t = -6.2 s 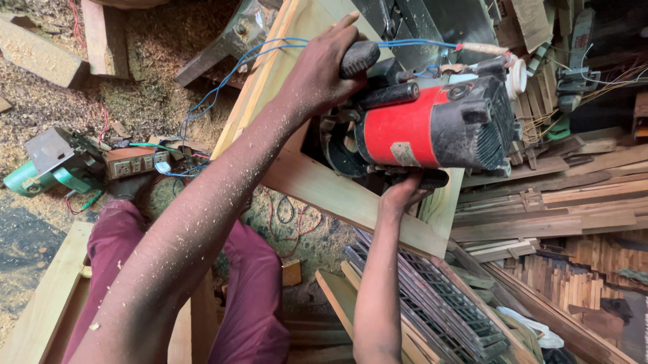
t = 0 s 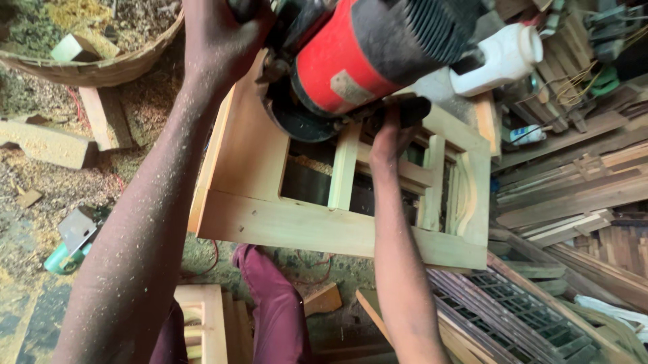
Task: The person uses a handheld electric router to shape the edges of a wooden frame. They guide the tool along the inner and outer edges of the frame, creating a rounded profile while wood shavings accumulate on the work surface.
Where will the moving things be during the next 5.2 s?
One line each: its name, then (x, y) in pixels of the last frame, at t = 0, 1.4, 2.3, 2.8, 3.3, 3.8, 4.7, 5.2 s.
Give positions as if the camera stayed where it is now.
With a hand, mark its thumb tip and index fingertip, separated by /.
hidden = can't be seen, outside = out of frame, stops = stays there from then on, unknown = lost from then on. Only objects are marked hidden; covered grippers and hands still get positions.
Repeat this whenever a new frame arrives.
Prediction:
red and black electric router: (356, 56) (324, 140) (307, 158) (295, 153) (298, 161) (430, 93) (397, 101) (426, 101)
left hand: (260, 9)/outside (223, 97)/(207, 82) (213, 111)/(196, 97) (243, 99)/(234, 88) (226, 117)/(214, 116) (322, 52)/(298, 41) (315, 68)/(302, 54) (343, 88)/(332, 57)
right hand: (394, 106)/(411, 102) (365, 169)/(385, 156) (350, 192)/(362, 187) (330, 226)/(334, 228) (346, 213)/(349, 209) (463, 125)/(477, 114) (437, 129)/(451, 122) (457, 129)/(460, 112)

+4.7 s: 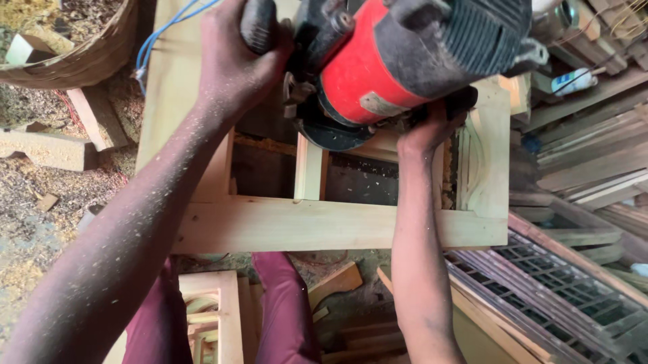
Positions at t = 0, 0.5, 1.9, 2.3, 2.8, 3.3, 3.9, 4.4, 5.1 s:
red and black electric router: (390, 59) (423, 54) (395, 73) (393, 76) (403, 72) (404, 60) (404, 77) (414, 83) (390, 94)
left hand: (284, 30)/(266, 15) (318, 51)/(302, 14) (319, 8)/outside (306, 13)/outside (290, 49)/(274, 9) (283, 81)/(263, 38) (305, 34)/(296, 11) (307, 40)/(301, 30) (326, 64)/(314, 61)
right hand: (442, 86)/(459, 75) (465, 83)/(470, 62) (408, 150)/(419, 149) (412, 148)/(418, 142) (431, 121)/(449, 112) (461, 86)/(451, 56) (432, 137)/(443, 132) (446, 136)/(460, 131) (430, 117)/(442, 121)

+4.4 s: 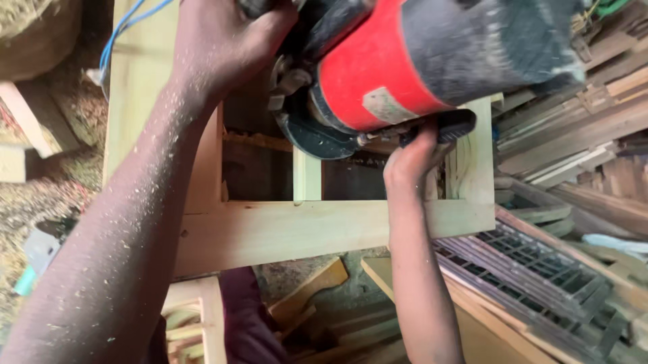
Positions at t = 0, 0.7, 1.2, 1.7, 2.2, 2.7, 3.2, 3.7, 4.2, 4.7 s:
red and black electric router: (397, 59) (370, 71) (373, 50) (379, 44) (389, 43) (397, 35) (407, 21) (417, 14) (422, 5) (403, 9)
left hand: (276, 11)/outside (299, 40)/(285, 37) (310, 7)/(291, 6) outside outside outside outside outside outside outside
right hand: (429, 114)/(442, 107) (410, 94)/(423, 97) (408, 85)/(415, 90) (414, 77)/(421, 83) (419, 81)/(415, 95) (423, 76)/(433, 82) (431, 65)/(438, 70) (438, 59)/(438, 63) (448, 52)/(450, 58) (415, 90)/(416, 93)

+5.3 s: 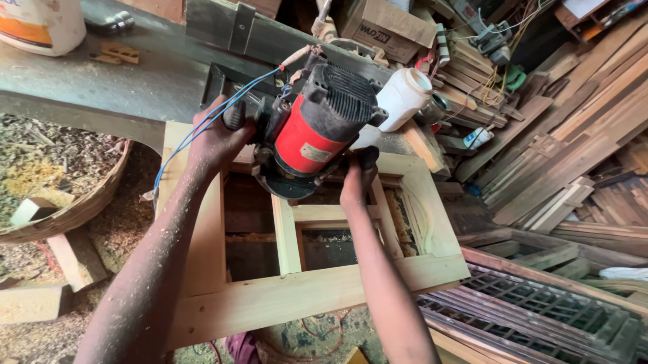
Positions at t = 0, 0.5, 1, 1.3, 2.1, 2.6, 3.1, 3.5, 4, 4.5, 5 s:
red and black electric router: (317, 128) (319, 132) (321, 137) (322, 143) (325, 161) (322, 163) (314, 166) (317, 169) (318, 165) (321, 152) (322, 131)
left hand: (251, 125)/(236, 117) (255, 146)/(239, 126) (257, 150)/(232, 140) (260, 155)/(235, 147) (264, 178)/(233, 166) (259, 166)/(234, 157) (265, 133)/(253, 123) (254, 149)/(241, 133) (248, 157)/(238, 144) (256, 144)/(243, 137) (258, 125)/(248, 115)
right hand: (353, 152)/(357, 151) (350, 143)/(351, 147) (354, 149)/(356, 155) (356, 155)/(359, 159) (361, 168)/(374, 156) (360, 182)/(367, 180) (345, 213)/(351, 217) (354, 210)/(360, 209) (354, 192)/(361, 191) (360, 175)/(366, 176) (357, 154)/(361, 155)

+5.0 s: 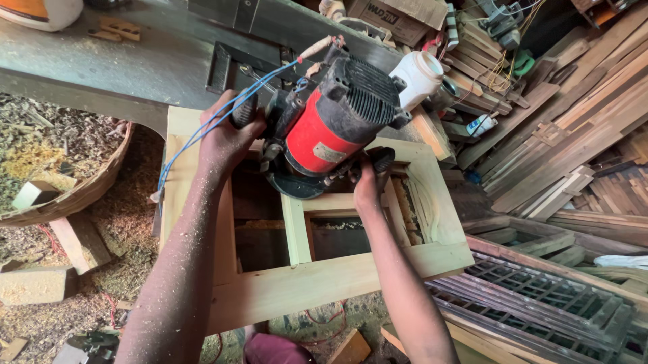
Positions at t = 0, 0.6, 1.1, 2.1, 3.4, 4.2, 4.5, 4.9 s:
red and black electric router: (329, 126) (326, 118) (312, 150) (317, 125) (323, 125) (332, 126) (340, 126) (341, 124)
left hand: (262, 121)/(250, 110) (256, 108)/(236, 98) (257, 130)/(226, 103) (252, 112)/(228, 94) (245, 114)/(235, 88) (256, 120)/(240, 92) (263, 120)/(247, 92) (262, 120)/(249, 108)
right hand: (363, 150)/(368, 152) (359, 147)/(364, 149) (352, 176)/(354, 176) (347, 171)/(348, 172) (354, 168)/(359, 165) (358, 168)/(369, 161) (362, 165)/(372, 159) (363, 164)/(372, 157)

